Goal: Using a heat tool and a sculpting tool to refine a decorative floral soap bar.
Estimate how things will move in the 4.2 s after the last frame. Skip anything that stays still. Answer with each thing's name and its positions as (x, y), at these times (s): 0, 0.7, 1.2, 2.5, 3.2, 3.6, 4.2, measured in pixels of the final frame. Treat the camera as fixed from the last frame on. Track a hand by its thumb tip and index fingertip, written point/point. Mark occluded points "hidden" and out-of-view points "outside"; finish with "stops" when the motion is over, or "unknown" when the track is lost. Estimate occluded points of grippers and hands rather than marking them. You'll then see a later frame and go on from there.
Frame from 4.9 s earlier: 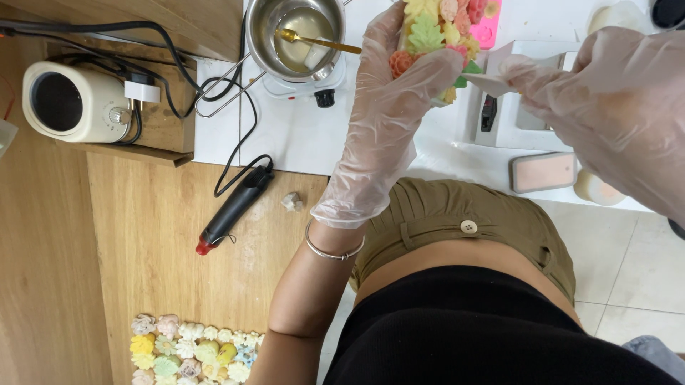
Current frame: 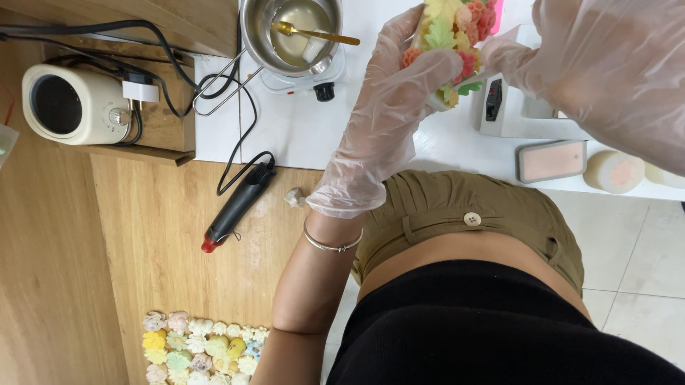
floral soap bar: (449, 45) (447, 46) (414, 57) (316, 150) (411, 90) (409, 99) (424, 79)
white-bladed sculpting tool with yellow handle: hidden (491, 77) (642, 124) hidden hidden hidden (482, 115)
crumpled white tissue: hidden hidden outside outside (437, 43) (433, 49) (458, 111)
left hand: (443, 61)/(431, 14) (441, 64)/(430, 19) (416, 75)/(396, 35) (301, 177)/(297, 136) (379, 123)/(385, 74) (378, 130)/(386, 83) (412, 134)/(407, 116)

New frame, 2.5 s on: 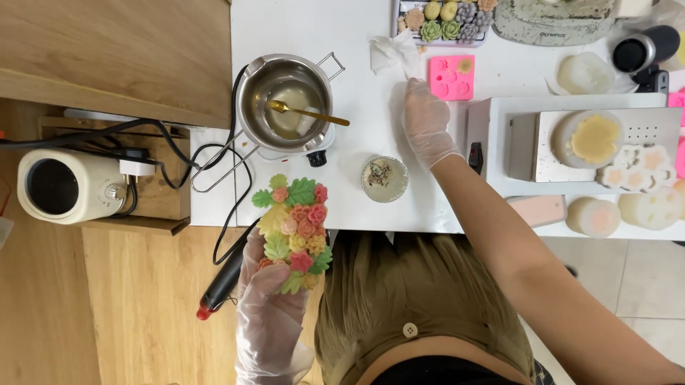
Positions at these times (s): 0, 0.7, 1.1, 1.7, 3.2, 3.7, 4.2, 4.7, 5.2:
floral soap bar: (293, 233) (379, 178) (377, 188) (389, 175) (433, 170) stops
white-bladed sculpting tool with yellow handle: hidden hidden hidden (452, 177) (475, 214) (465, 214) (464, 218) (465, 224) (468, 216)
crumpled white tissue: (394, 53) (415, 113) (413, 122) (433, 254) stops
left hand: (279, 265)/(275, 216) (350, 212)/(355, 160) (349, 221)/(356, 172) (382, 221)/(376, 207) (422, 188)/(413, 135) (421, 182)/(410, 133) (424, 187)/(413, 134) (424, 186)/(421, 140) (422, 188)/(411, 133)
right hand: (416, 97)/(416, 84) (432, 154)/(423, 119) (425, 153)/(419, 120) (441, 182)/(441, 169) (493, 223)/(484, 218) (494, 232)/(477, 209) (486, 237)/(474, 216) (485, 243)/(476, 215) (492, 236)/(474, 213)

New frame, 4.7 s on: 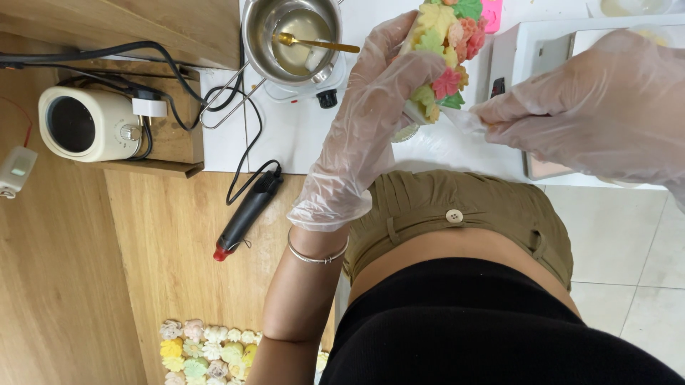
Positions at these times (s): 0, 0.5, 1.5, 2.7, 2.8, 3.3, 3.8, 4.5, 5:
floral soap bar: (444, 51) (441, 52) (433, 51) outside outside (441, 1) (446, 4) stops
white-bladed sculpting tool with yellow handle: (477, 123) (481, 113) (471, 125) (472, 102) (499, 83) (497, 44) (498, 36) (497, 42) (495, 45)
left hand: (430, 60)/(431, 21) (428, 62)/(419, 14) (424, 63)/(413, 16) (422, 55)/(399, 13) (436, 48)/outside (446, 43)/(455, 19) (445, 62)/(463, 25) (454, 38)/(466, 36) (447, 46)/(459, 36)
right hand: (497, 139)/(490, 114) (506, 130)/(488, 110) (500, 139)/(492, 119) (485, 126)/(485, 110) (508, 95)/(507, 85) (526, 26)/(506, 71) (523, 19)/(511, 80) (520, 30)/(505, 81) (520, 35)/(510, 64)

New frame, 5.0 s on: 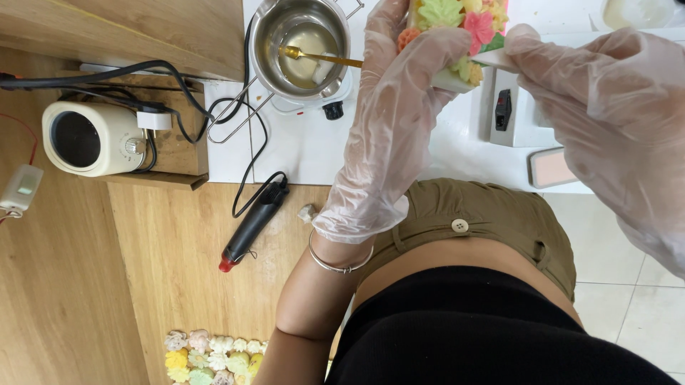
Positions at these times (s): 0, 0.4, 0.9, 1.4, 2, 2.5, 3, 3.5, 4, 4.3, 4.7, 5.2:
floral soap bar: (454, 27) (453, 27) (384, 21) (412, 13) (447, 14) (445, 17) stops
white-bladed sculpting tool with yellow handle: (503, 61) (517, 60) (484, 125) (452, 129) (518, 76) (520, 76) (518, 73) (519, 72) (520, 73) (521, 70) (523, 67) (528, 68)
left hand: (456, 63)/(467, 54) (445, 53)/(457, 53) (366, 47)/(362, 5) (403, 74)/(412, 43) (438, 55)/(452, 49) (404, 77)/(453, 52) (433, 42)/outside (435, 45)/outside (434, 49)/outside (437, 47)/outside (436, 46)/outside (438, 48)/outside
right hand: (529, 52)/(518, 79) (544, 60)/(537, 85) (448, 116)/(446, 110) (448, 127)/(443, 100) (496, 98)/(501, 66) (500, 99)/(512, 75) (502, 83)/(503, 59) (502, 98)/(504, 68) (507, 95)/(504, 65) (509, 96)/(508, 67) (527, 102)/(515, 69) (515, 94)/(514, 63)

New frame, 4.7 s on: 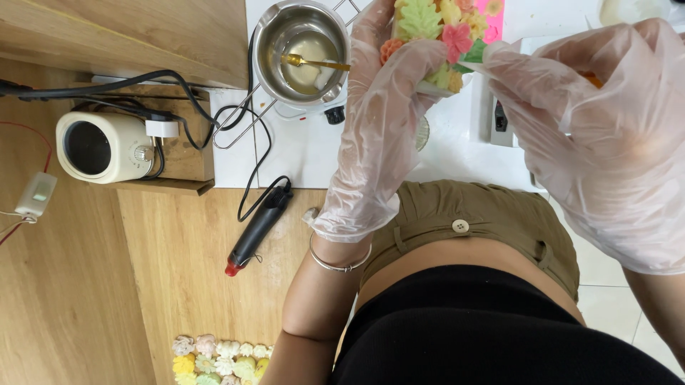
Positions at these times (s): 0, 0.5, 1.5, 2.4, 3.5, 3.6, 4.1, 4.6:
floral soap bar: (435, 30) (437, 28) (439, 31) (440, 29) (378, 26) (368, 26) (384, 23) (412, 15)
white-bladed sculpting tool with yellow handle: (516, 72) (521, 72) (519, 79) (519, 73) (495, 69) (464, 82) (474, 85) (498, 92)
left hand: (430, 53)/(407, 5) (432, 55)/(413, 7) (433, 58)/(409, 4) (430, 56)/(407, 2) (372, 54)/(344, 3) (359, 54)/(333, 3) (375, 57)/outside (412, 56)/outside
right hand: (522, 106)/(508, 74) (509, 98)/(507, 68) (514, 99)/(503, 65) (518, 91)/(511, 61) (491, 73)/(486, 68) (455, 85)/(456, 86) (447, 111)/(450, 90) (487, 101)/(494, 79)

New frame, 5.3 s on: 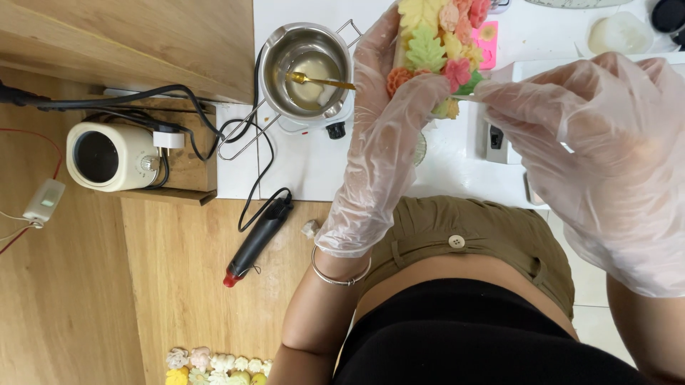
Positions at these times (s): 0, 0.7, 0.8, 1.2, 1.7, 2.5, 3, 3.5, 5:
floral soap bar: (441, 45) (436, 44) (437, 44) (437, 43) (435, 44) (436, 44) (435, 43) (434, 40) (418, 9)
white-bladed sculpting tool with yellow handle: (498, 102) (498, 93) (496, 99) (497, 98) (496, 97) (497, 94) (497, 91) (505, 84) (486, 77)
left hand: (436, 85)/(402, 19) (434, 71)/(402, 15) (432, 73)/(401, 15) (436, 72)/(402, 16) (434, 76)/(398, 16) (438, 77)/(400, 15) (436, 75)/(395, 16) (433, 74)/(397, 14) (434, 56)/outside
right hand: (500, 125)/(491, 97) (526, 125)/(517, 115) (515, 122)/(514, 116) (496, 118)/(493, 90) (506, 127)/(491, 100) (515, 125)/(501, 103) (509, 115)/(498, 94) (517, 112)/(515, 90) (494, 86)/(486, 66)

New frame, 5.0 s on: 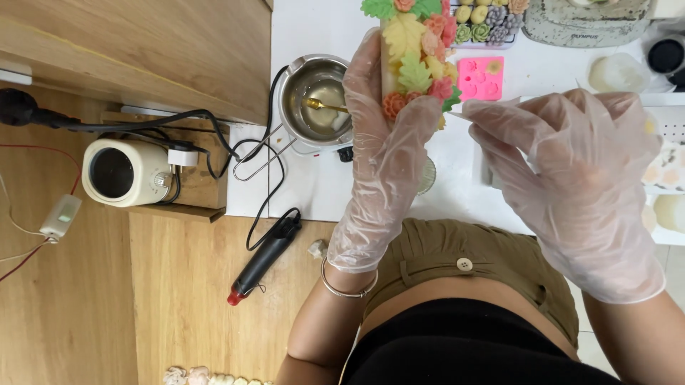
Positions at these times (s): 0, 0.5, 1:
white-bladed sculpting tool with yellow handle: (476, 120) (470, 109) (479, 106)

